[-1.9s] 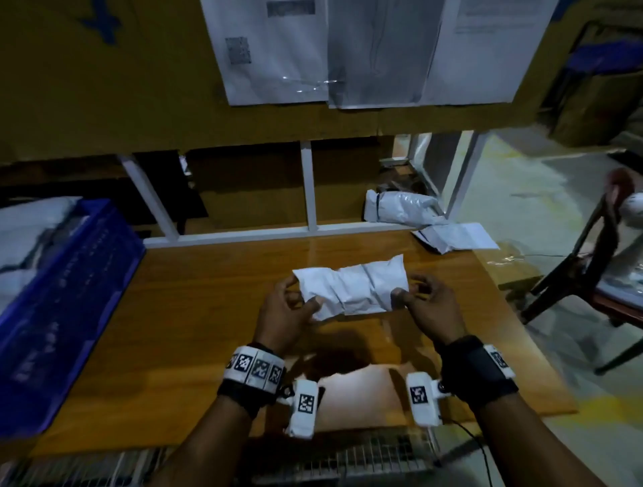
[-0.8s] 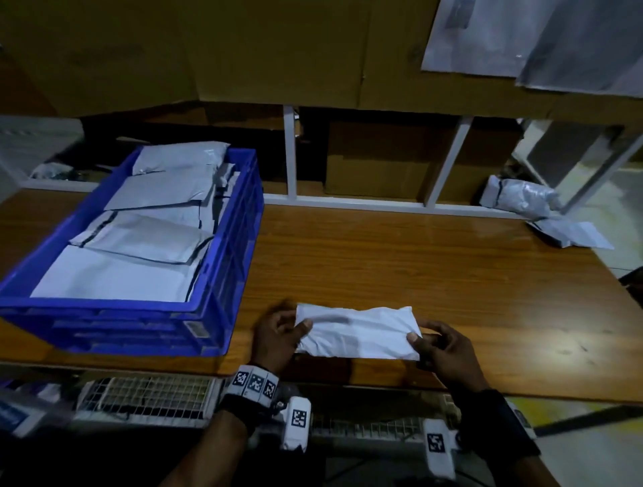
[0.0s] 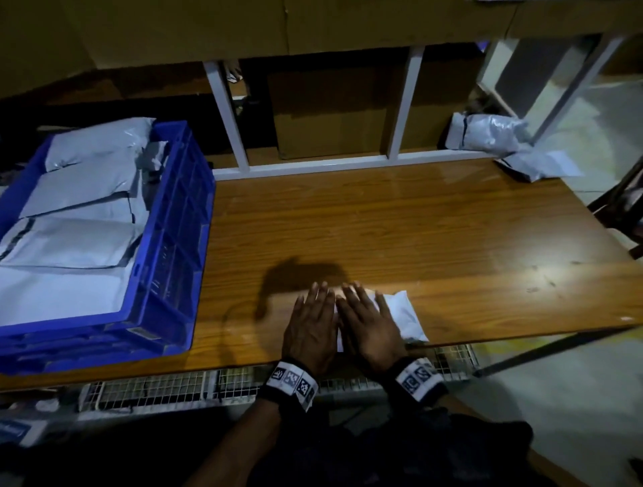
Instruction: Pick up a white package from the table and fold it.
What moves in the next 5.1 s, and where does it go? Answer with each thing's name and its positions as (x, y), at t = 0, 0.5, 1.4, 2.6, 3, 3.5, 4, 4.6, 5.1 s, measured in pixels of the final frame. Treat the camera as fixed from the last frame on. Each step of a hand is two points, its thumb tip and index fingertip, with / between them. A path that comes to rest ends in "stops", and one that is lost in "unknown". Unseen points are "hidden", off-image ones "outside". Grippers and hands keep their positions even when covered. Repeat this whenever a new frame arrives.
white plastic mailer package: (364, 320) (363, 321) (361, 319) (370, 310) (374, 308) (365, 284) (365, 304) stops
left hand: (336, 319)/(331, 300) (334, 320)/(328, 301) (337, 319)/(330, 297) (377, 316)/(370, 292) (368, 305)/(353, 281) (324, 292)/(323, 281) (343, 329)/(331, 315) (363, 305)/(348, 278) (361, 307)/(347, 280)
right hand: (343, 323)/(341, 300) (342, 323)/(343, 299) (344, 322)/(343, 303) (388, 312)/(391, 287) (391, 303)/(389, 277) (406, 290)/(402, 272) (410, 319)/(409, 302) (366, 296)/(364, 271) (366, 299)/(364, 273)

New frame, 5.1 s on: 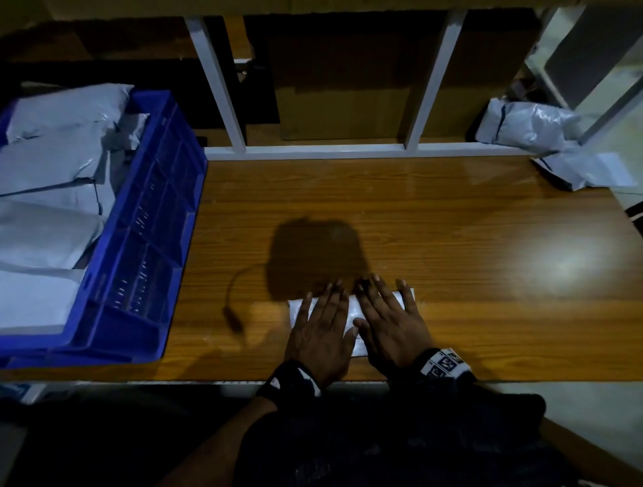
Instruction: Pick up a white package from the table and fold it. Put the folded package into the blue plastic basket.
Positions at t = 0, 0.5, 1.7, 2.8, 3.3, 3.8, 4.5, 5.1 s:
white plastic mailer package: (353, 324) (353, 320) (143, 207) (76, 216) (45, 215) (25, 212) stops
left hand: (354, 327)/(341, 293) (355, 327)/(342, 294) outside outside outside (330, 232)/(320, 222) (535, 108)/(509, 103) (527, 122)/(498, 112)
right hand: (360, 320)/(362, 288) (361, 319)/(362, 289) (176, 200)/(192, 168) (65, 210)/(76, 192) (71, 177)/(93, 173) (408, 220)/(414, 224) (558, 133)/(572, 124) (552, 138)/(560, 131)

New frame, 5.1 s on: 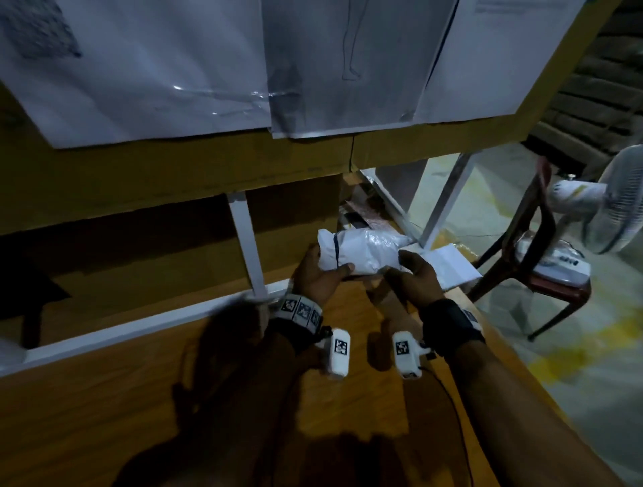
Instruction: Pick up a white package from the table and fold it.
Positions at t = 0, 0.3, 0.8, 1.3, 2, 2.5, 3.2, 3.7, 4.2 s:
glossy white plastic mailer package: (363, 251) (335, 373) outside outside outside outside outside outside outside
left hand: (355, 266)/(332, 248) (304, 399)/(292, 371) outside outside outside outside outside outside outside
right hand: (387, 269)/(393, 258) (374, 370)/(379, 339) outside outside outside outside outside outside outside

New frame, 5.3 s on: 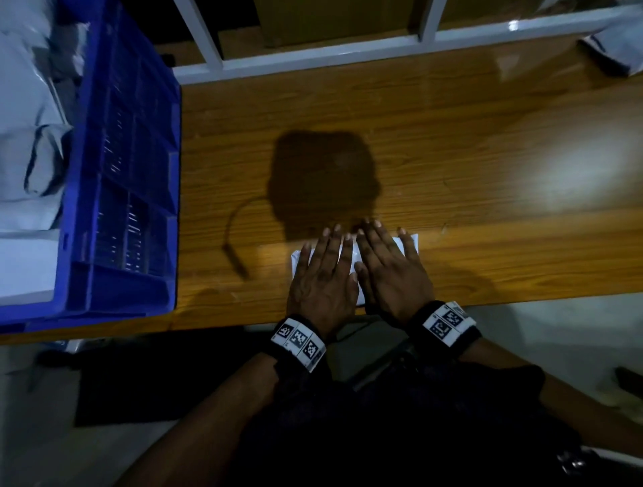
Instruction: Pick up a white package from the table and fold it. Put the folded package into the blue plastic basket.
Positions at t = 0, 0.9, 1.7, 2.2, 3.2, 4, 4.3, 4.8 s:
glossy white plastic mailer package: (356, 272) (349, 273) (350, 274) (354, 271) (300, 299) outside outside outside
left hand: (352, 274)/(345, 238) (340, 279)/(321, 235) (343, 292)/(325, 244) (347, 281)/(334, 244) (261, 306)/(232, 283) outside outside outside
right hand: (361, 263)/(363, 232) (370, 269)/(372, 234) (365, 280)/(374, 238) (362, 277)/(368, 240) (327, 299)/(328, 285) outside outside (13, 245)/(7, 222)

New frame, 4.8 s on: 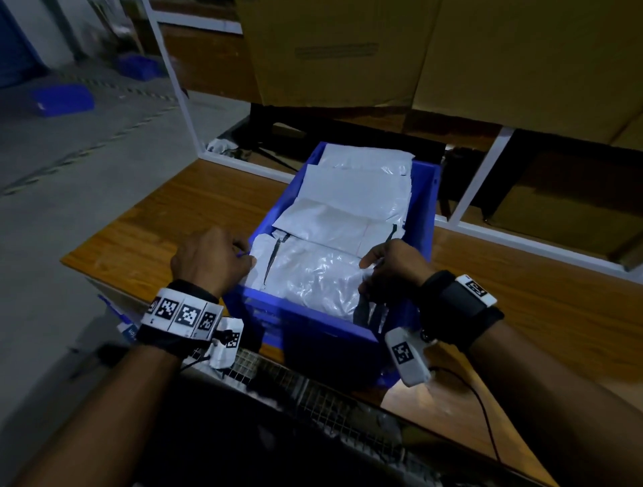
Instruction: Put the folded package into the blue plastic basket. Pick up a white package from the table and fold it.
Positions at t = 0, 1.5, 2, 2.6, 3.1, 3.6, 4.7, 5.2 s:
glossy white plastic mailer package: (311, 277) hidden hidden hidden hidden hidden (280, 262) (280, 262)
flat white plastic mailer package: outside outside outside outside outside outside (576, 451) (575, 454)
left hand: (254, 257)/(248, 252) outside outside outside outside outside/(618, 409) (585, 460)/(564, 414) (591, 465)/(565, 414)
right hand: (361, 286)/(363, 271) outside outside outside outside outside (601, 459)/(597, 424) (599, 458)/(596, 423)

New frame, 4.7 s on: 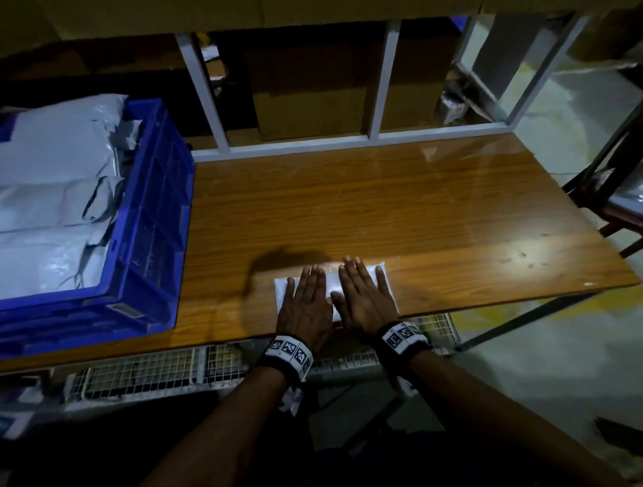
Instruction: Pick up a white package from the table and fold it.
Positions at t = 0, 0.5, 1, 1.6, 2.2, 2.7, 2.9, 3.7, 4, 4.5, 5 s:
flat white plastic mailer package: (335, 294) (335, 296) (336, 296) (332, 300) (339, 267) (336, 295) stops
left hand: (328, 298)/(319, 272) (330, 298)/(322, 272) (333, 298)/(329, 272) (317, 303)/(304, 266) (303, 286)/(310, 281) (327, 300)/(322, 288) (335, 295)/(326, 268) (334, 298)/(327, 270) (330, 297)/(327, 269) (330, 297)/(326, 269) (300, 329)/(306, 296)
right hand: (336, 291)/(342, 267) (338, 291)/(343, 267) (340, 293)/(344, 267) (362, 286)/(355, 258) (376, 283)/(373, 278) (360, 301)/(359, 282) (336, 296)/(337, 271) (336, 301)/(339, 273) (336, 298)/(339, 271) (335, 295)/(337, 270) (373, 314)/(360, 292)

